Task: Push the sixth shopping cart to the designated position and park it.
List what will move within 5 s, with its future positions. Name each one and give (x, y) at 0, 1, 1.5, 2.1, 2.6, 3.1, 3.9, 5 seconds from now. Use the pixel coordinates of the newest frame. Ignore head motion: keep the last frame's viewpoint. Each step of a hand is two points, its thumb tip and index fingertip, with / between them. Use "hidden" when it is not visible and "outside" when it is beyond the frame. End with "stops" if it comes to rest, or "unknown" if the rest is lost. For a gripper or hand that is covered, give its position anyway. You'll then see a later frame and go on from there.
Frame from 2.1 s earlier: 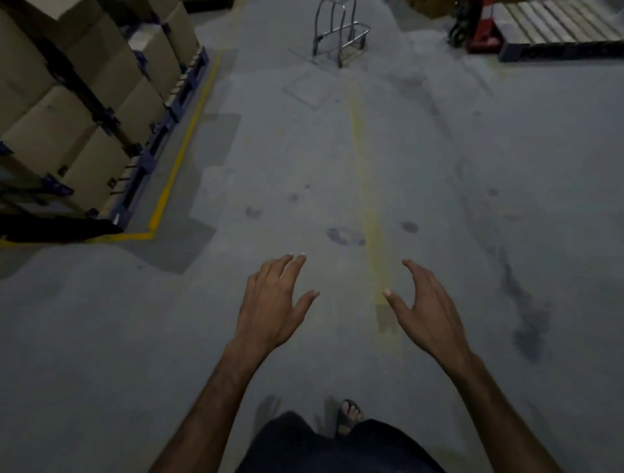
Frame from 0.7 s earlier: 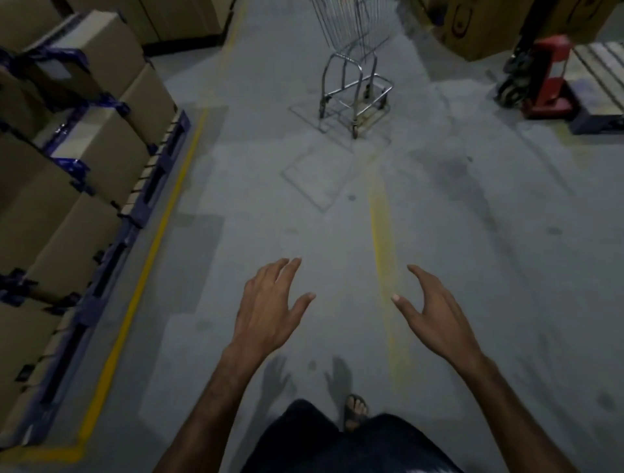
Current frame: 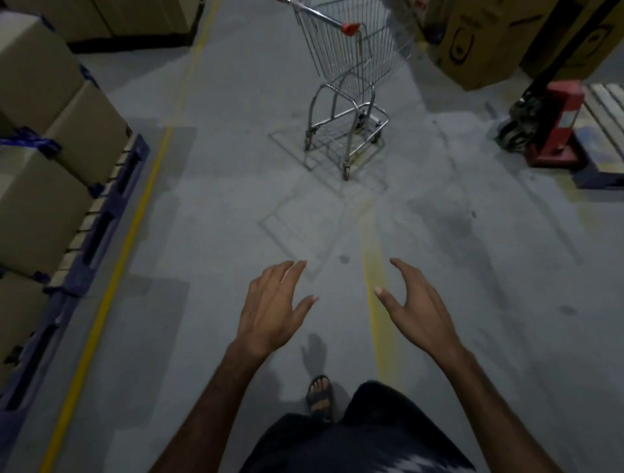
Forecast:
wire shopping cart with orange corners: (353, 63) (353, 63) (353, 63) outside outside (326, 5) (290, 76) (297, 292)
left hand: (314, 294)/(300, 263) (289, 80)/(277, 74) (285, 38)/(282, 34) (304, 4)/(299, 6) (301, 13)/(291, 14) (275, 26)/(278, 29) (255, 75)/(278, 78) (280, 227)/(322, 234)
right hand: (379, 287)/(395, 259) (330, 74)/(338, 66) (316, 35)/(327, 31) (317, 7)/(327, 24) (313, 6)/(323, 17) (280, 29)/(283, 55) (236, 81)/(221, 103) (249, 233)/(215, 259)

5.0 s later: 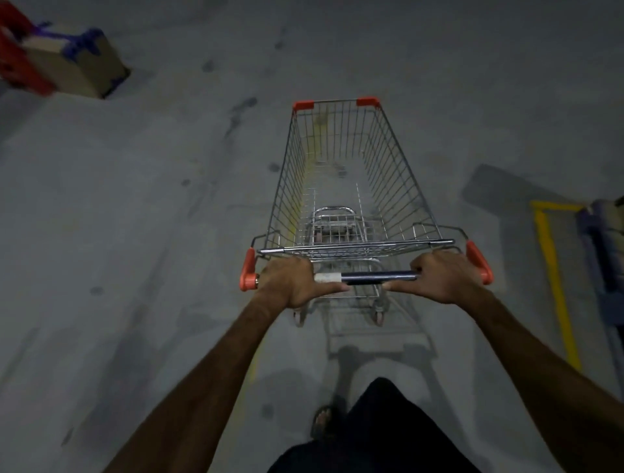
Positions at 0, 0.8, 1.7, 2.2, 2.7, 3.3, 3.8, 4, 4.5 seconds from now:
wire shopping cart with orange corners: (341, 195) (366, 69) outside outside outside outside outside outside outside
left hand: (347, 290)/(301, 288) (362, 101)/(331, 111) outside/(363, 4) outside outside outside outside outside outside
right hand: (385, 286)/(424, 284) (387, 98)/(412, 111) outside/(419, 6) outside outside outside outside outside outside

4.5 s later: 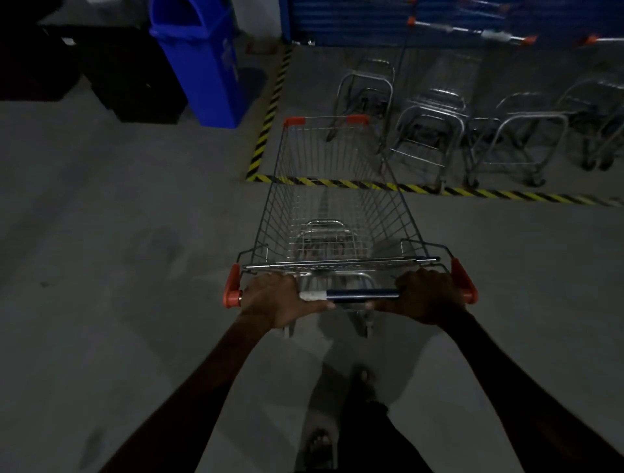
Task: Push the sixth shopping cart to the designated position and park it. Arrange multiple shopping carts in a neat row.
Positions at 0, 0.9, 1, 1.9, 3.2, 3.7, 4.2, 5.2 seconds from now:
wire shopping cart with orange corners: (330, 205) (310, 52) (305, 42) outside (286, 7) stops
left hand: (333, 308)/(287, 303) (309, 109)/(280, 114) (303, 95)/(278, 103) (281, 37)/(262, 45) (327, 20)/(330, 22) (347, 12)/(351, 8) (304, 15)/(308, 15) (277, 23)/(267, 37)
right hand: (370, 306)/(402, 297) (333, 94)/(355, 112) (328, 76)/(346, 98) (297, 35)/(318, 47) (340, 22)/(353, 30) (362, 4)/(377, 15) (328, 10)/(339, 14) (303, 25)/(323, 47)

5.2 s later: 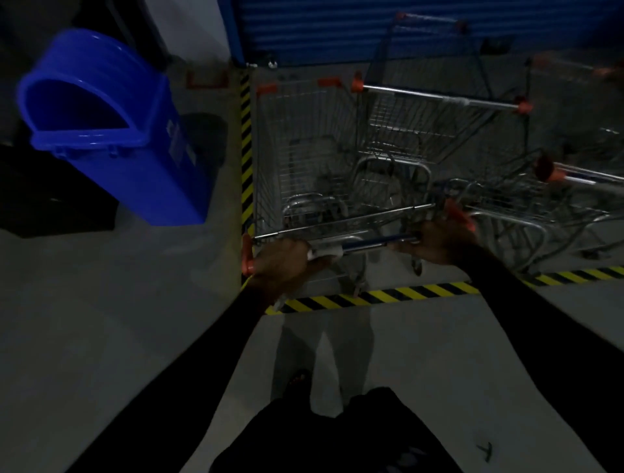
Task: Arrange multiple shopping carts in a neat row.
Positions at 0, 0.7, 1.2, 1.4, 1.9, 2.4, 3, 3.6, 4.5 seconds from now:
wire shopping cart with orange corners: (317, 176) (319, 174) (297, 142) (294, 139) (294, 161) (292, 165) (284, 177) stops
wire shopping cart with orange corners: (575, 161) (575, 161) (575, 161) (575, 161) (575, 161) (575, 161) (575, 161) (575, 161) (587, 142)
left hand: (335, 254)/(307, 261) (323, 261)/(285, 270) (298, 206)/(260, 224) (294, 205)/(262, 218) (292, 237)/(254, 247) (294, 241)/(255, 252) (373, 223)/(361, 210) (523, 265)/(509, 258) (588, 172)/(575, 168)
right hand: (386, 240)/(408, 246) (370, 262)/(403, 258) (341, 205)/(374, 212) (339, 201)/(368, 206) (343, 233)/(378, 235) (343, 234)/(375, 234) (415, 213)/(418, 223) (560, 283)/(556, 288) outside

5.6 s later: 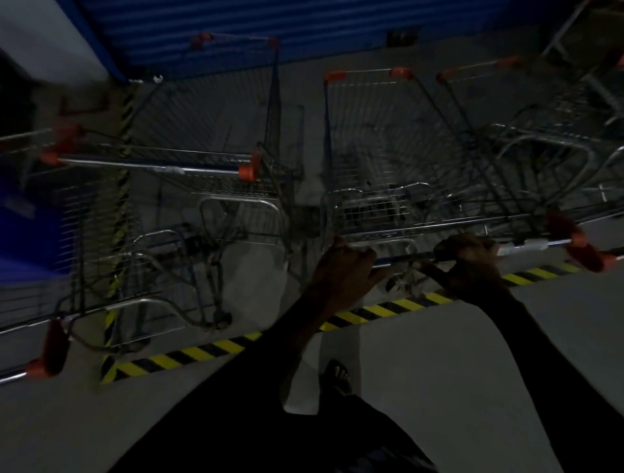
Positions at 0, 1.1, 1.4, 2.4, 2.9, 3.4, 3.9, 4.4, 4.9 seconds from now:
wire shopping cart with orange corners: (68, 249) (68, 249) (68, 249) (68, 249) (68, 249) (68, 249) (68, 249) (68, 249) (26, 252)
wire shopping cart with orange corners: (215, 141) (214, 129) (217, 136) (239, 178) (252, 199) (243, 209) (233, 209) stops
right hand: (416, 261)/(438, 262) (182, 182)/(211, 170) (196, 182)/(243, 185) (273, 263)/(301, 262) (297, 296)/(323, 294) (296, 315)/(322, 309) (273, 319)/(303, 312) (250, 327)/(290, 314) (219, 330)/(248, 315)

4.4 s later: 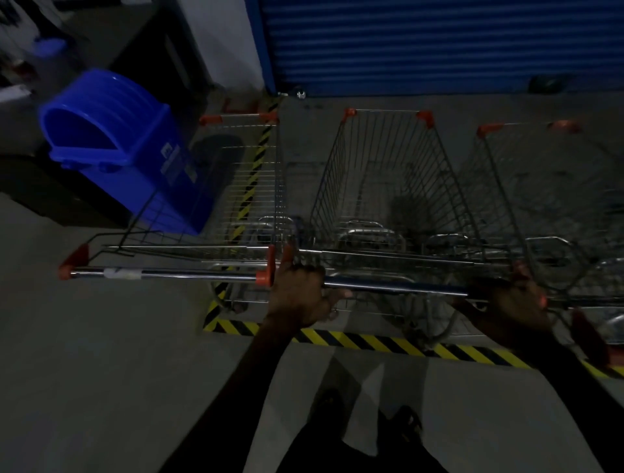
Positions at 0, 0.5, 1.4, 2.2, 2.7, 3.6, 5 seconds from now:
wire shopping cart with orange corners: (224, 200) (220, 199) (214, 200) (337, 213) stops
wire shopping cart with orange corners: (390, 200) (391, 202) (393, 200) (373, 204) stops
left hand: (347, 291)/(312, 292) (229, 250)/(219, 254) (237, 249)/(237, 259) outside outside outside outside/(613, 327)
right hand: (451, 292)/(471, 298) (419, 287)/(429, 288) (363, 287)/(375, 281) outside outside outside outside

